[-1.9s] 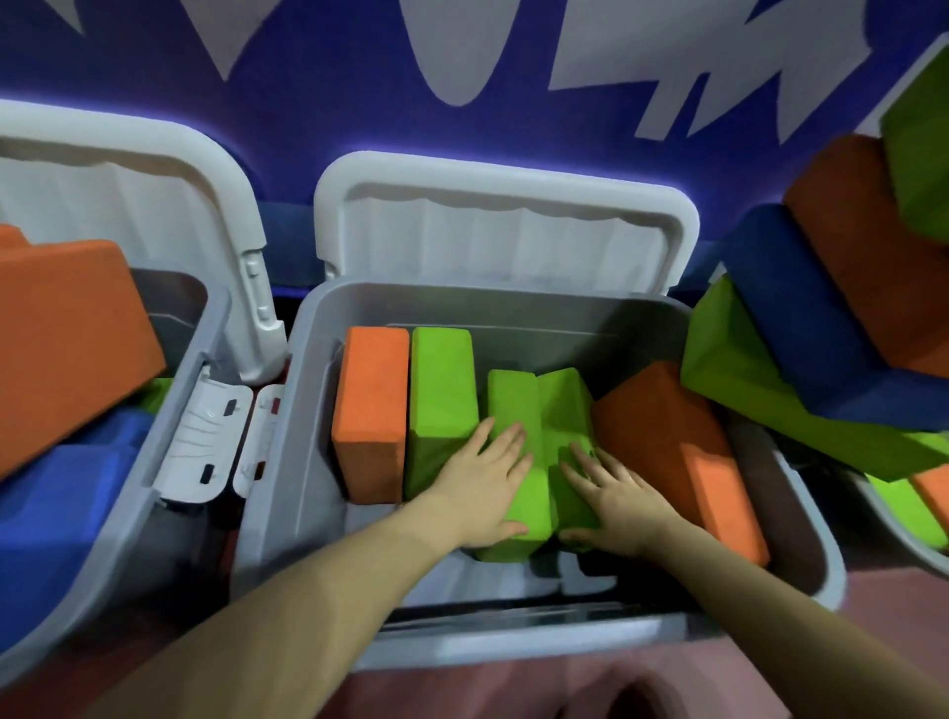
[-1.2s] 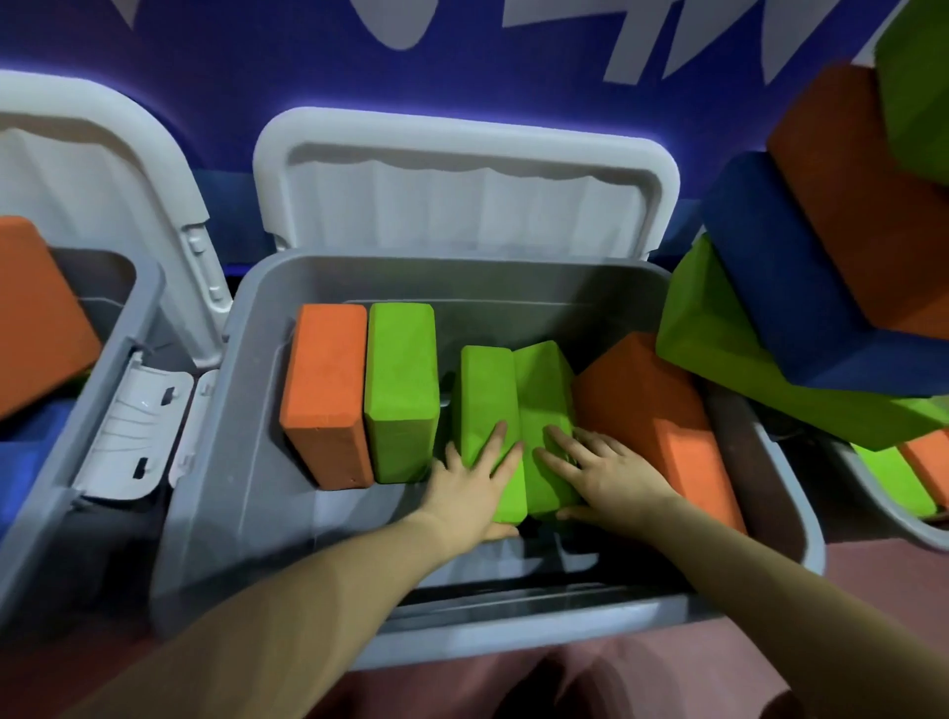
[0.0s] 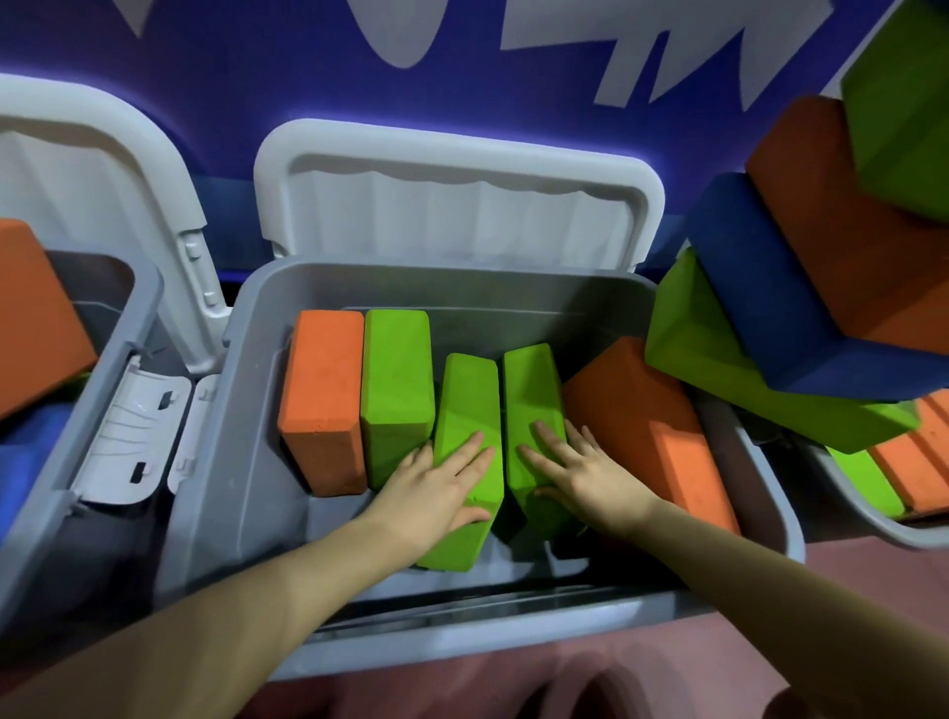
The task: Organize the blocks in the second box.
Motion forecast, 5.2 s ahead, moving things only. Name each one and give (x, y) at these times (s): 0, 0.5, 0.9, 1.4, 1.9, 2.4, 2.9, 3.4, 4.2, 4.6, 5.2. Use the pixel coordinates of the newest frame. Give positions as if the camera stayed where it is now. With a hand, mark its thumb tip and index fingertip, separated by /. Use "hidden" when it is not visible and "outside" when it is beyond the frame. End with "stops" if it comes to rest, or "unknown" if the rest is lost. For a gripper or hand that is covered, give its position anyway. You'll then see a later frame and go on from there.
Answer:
green foam block: (464, 449) (470, 448) (473, 448) (489, 440) (486, 434) (482, 395) (471, 375) (457, 369) (459, 373) (468, 415) (468, 415)
green foam block: (535, 427) (534, 448) (538, 437) (560, 428) (549, 406) (542, 414) (532, 387) (516, 376) (516, 379) (527, 410) (527, 410)
left hand: (491, 509)/(497, 435) (497, 465)/(484, 421) (495, 423)/(488, 378) (501, 493)/(503, 391) (475, 514)/(500, 422) (466, 499)/(467, 406) (457, 466)/(461, 382) (447, 456)/(447, 378) (458, 462)/(454, 384) (464, 397)/(451, 336) outside
right hand: (544, 502)/(535, 457) (537, 428)/(530, 395) (531, 428)/(552, 382) (530, 470)/(553, 390) (522, 472)/(530, 402) (515, 471)/(522, 390) (499, 460)/(517, 383) (488, 430)/(502, 351) (490, 429)/(503, 347) (510, 417)/(516, 346) outside

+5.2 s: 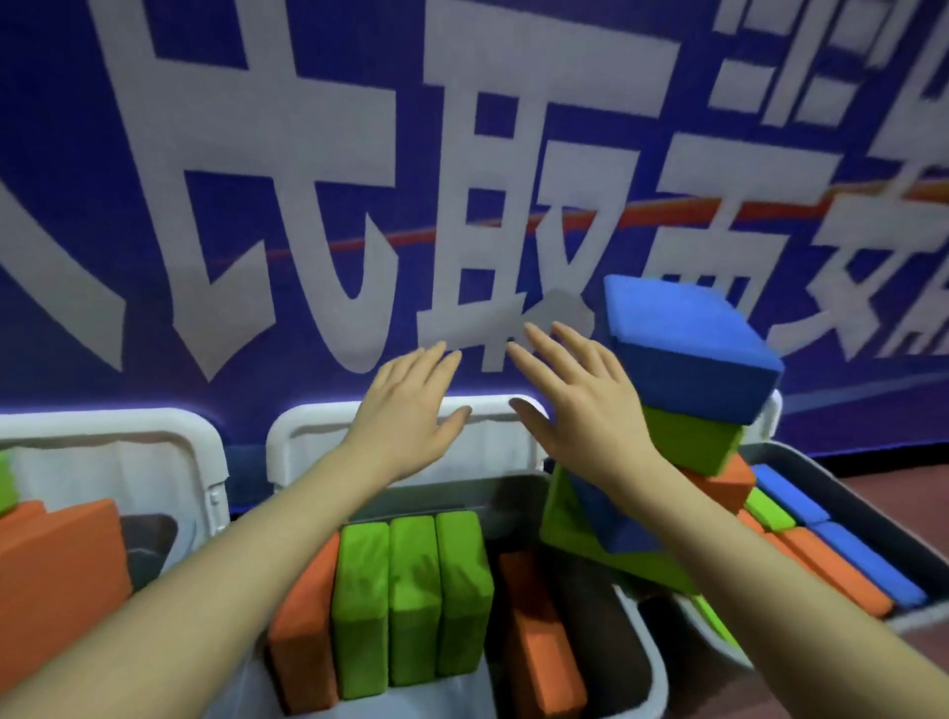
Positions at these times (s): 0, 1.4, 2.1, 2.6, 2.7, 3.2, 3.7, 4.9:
blue foam block: (687, 344) (494, 343) (449, 341) (314, 483) (303, 510) (311, 534) (297, 550) (281, 659)
green foam block: (688, 434) (675, 378) (631, 344) (436, 462) (420, 492) (388, 522) (378, 542) (348, 676)
left hand: (472, 405)/(453, 354) (514, 367)/(492, 330) (472, 362)/(443, 327) (314, 457)/(284, 442) (299, 481)/(270, 469) (312, 513)/(282, 490) (302, 508)/(282, 460) (304, 681)/(290, 636)
right hand: (513, 397)/(517, 343) (593, 438)/(610, 370) (552, 382)/(570, 315) (392, 463)/(413, 419) (378, 482)/(405, 442) (369, 513)/(377, 434) (370, 540)/(365, 465) (322, 666)/(348, 593)

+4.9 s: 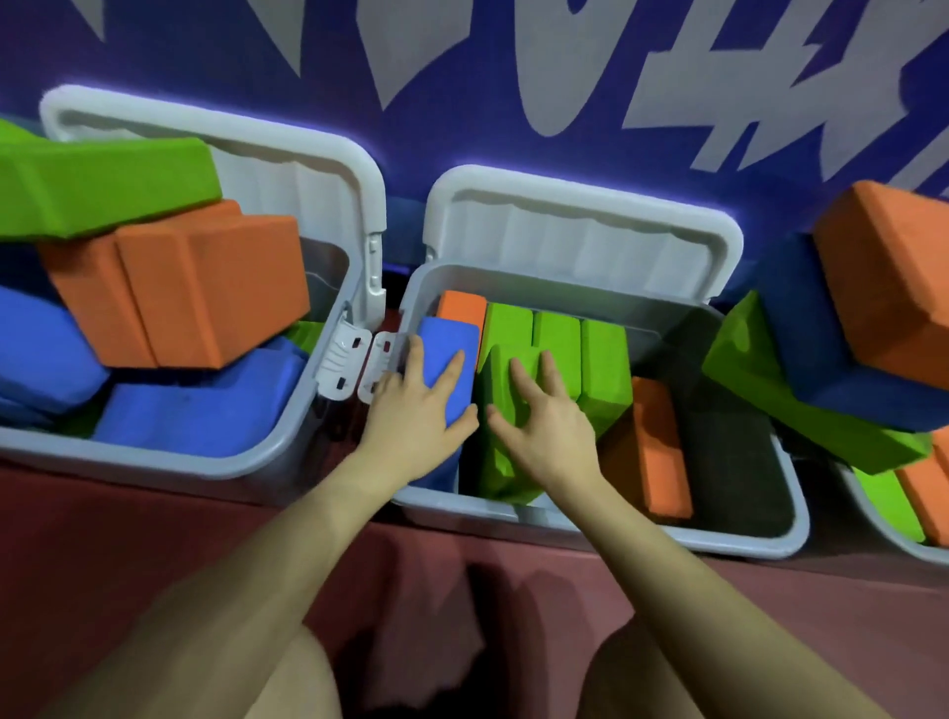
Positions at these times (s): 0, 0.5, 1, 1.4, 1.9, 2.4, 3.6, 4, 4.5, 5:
blue foam block: (442, 393) (439, 397) (448, 406) (448, 428) (443, 438) (444, 449) (458, 446) stops
green foam block: (515, 421) (517, 430) (519, 428) (515, 436) (509, 452) stops
orange foam block: (890, 279) (890, 279) (890, 279) (890, 279) (890, 279) (890, 279) (890, 279) (890, 279) (911, 283) (840, 237)
left hand: (472, 413)/(452, 377) (471, 415)/(448, 366) (465, 399)/(463, 367) (483, 352)/(467, 329) (483, 355)/(476, 333) (476, 374)/(470, 357) (607, 348)/(587, 304) (865, 342)/(900, 249) (896, 362)/outside (867, 295)/(909, 186)
right hand: (486, 407)/(511, 357) (505, 411)/(531, 365) (494, 410)/(524, 362) (508, 381)/(519, 352) (504, 382)/(505, 353) (500, 384)/(504, 356) (669, 372)/(667, 332) (894, 363)/outside (900, 382)/outside (920, 288)/outside

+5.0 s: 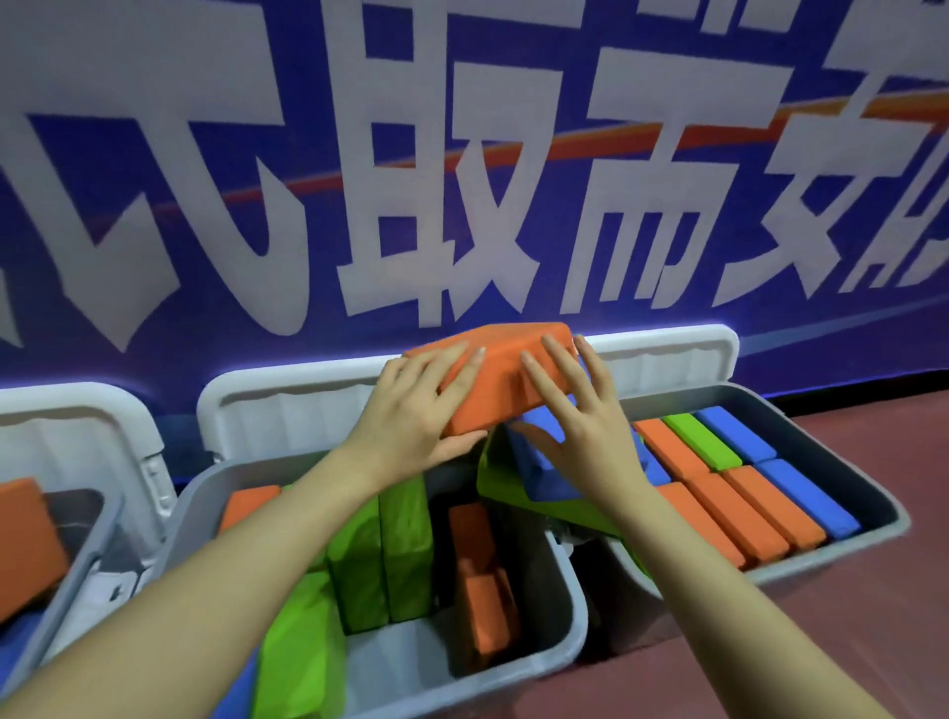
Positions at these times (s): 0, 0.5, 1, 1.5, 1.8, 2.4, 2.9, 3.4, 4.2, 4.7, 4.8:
orange foam block: (492, 371) (444, 403) (380, 391) (247, 494) (224, 502) (218, 513) (285, 522) (324, 583) (337, 608) (355, 630) (354, 631)
blue foam block: (560, 452) (566, 418) (485, 405) (367, 427) (304, 506) (298, 522) (372, 526) (415, 575) (425, 598) (414, 611) (414, 613)
left hand: (482, 426)/(471, 347) (450, 452)/(423, 409) (375, 429)/(350, 399) (220, 493)/(202, 473) (195, 504)/(177, 477) (230, 487)/(223, 422) (282, 462)/(266, 410) (349, 534)/(325, 482) (372, 609)/(359, 549) (369, 653)/(376, 609) (368, 654)/(376, 608)
right hand: (518, 409)/(531, 347) (570, 522)/(555, 441) (459, 440)/(469, 373) (317, 442)/(335, 394) (272, 479)/(300, 431) (285, 528)/(279, 442) (354, 517)/(361, 442) (391, 570)/(416, 502) (401, 620)/(420, 556) (390, 632)/(404, 572) (390, 621)/(404, 577)

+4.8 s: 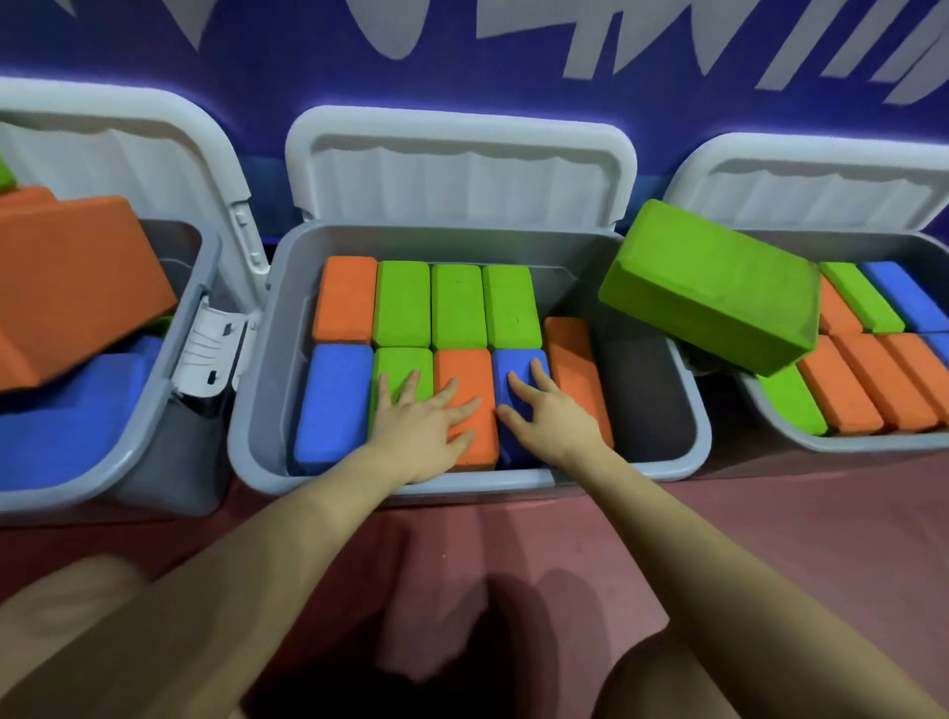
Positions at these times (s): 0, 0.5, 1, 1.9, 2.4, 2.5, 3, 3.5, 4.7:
orange foam block: (577, 377) (577, 377) (577, 377) (577, 377) (577, 377) (577, 377) (577, 377) (577, 377) (594, 388)
green foam block: (710, 286) (710, 286) (710, 286) (711, 282) (715, 249) (697, 214) (501, 163) (498, 198) (567, 175)
left hand: (477, 428)/(483, 391) (479, 364)/(465, 324) (484, 353)/(474, 314) (639, 296)/(655, 228) (644, 273)/(662, 222) (614, 265)/(648, 191) (458, 224)/(490, 154) (534, 209)/(532, 122) (597, 215)/(597, 139)
right hand: (496, 406)/(509, 370) (499, 372)/(508, 333) (537, 352)/(542, 321) (652, 339)/(679, 277) (666, 286)/(693, 242) (653, 257)/(685, 208) (492, 226)/(514, 174) (527, 261)/(534, 210) (581, 318)/(582, 307)

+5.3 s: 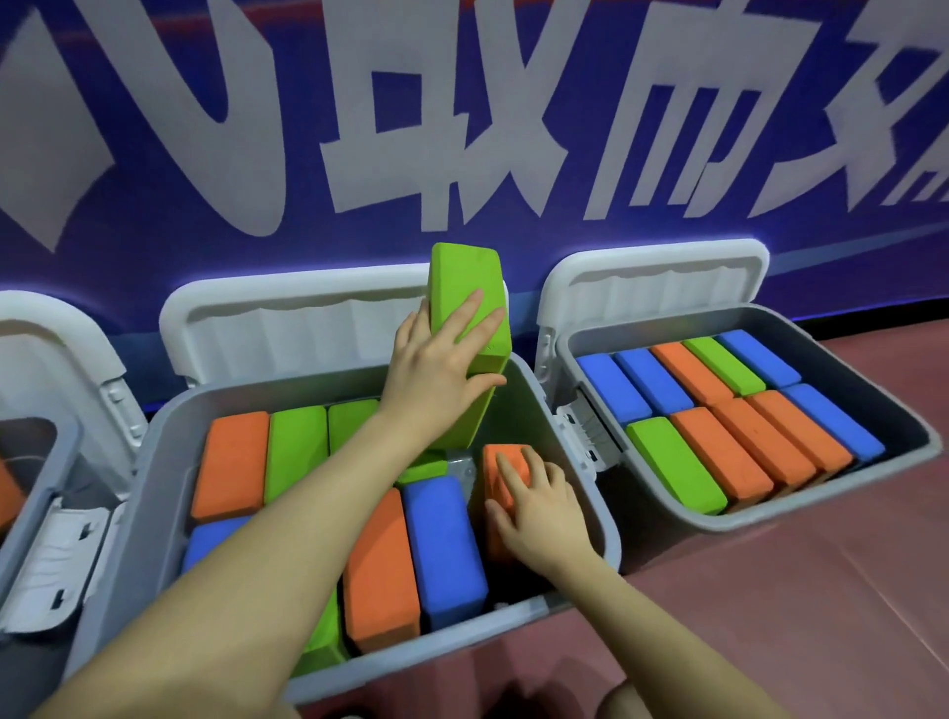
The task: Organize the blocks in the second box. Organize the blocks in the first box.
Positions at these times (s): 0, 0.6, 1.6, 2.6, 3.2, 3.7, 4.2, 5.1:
orange foam block: (512, 501) (498, 487) (497, 517) (498, 536) stops
green foam block: (466, 338) (478, 332) (461, 423) stops
orange foam block: (9, 497) (9, 497) (9, 497) (9, 497) (9, 497) (9, 497) (9, 497) (63, 483)
left hand: (495, 381)/(490, 311) (502, 382)/(499, 316) (475, 458)/(479, 430) (441, 473)/(422, 435) (401, 477)/(382, 446) (54, 558)/(62, 517) outside outside
right hand: (490, 498)/(500, 452) (476, 511)/(487, 456) (477, 549)/(479, 485) (460, 467)/(468, 431) (436, 472)/(440, 435) (175, 538)/(177, 484) outside outside

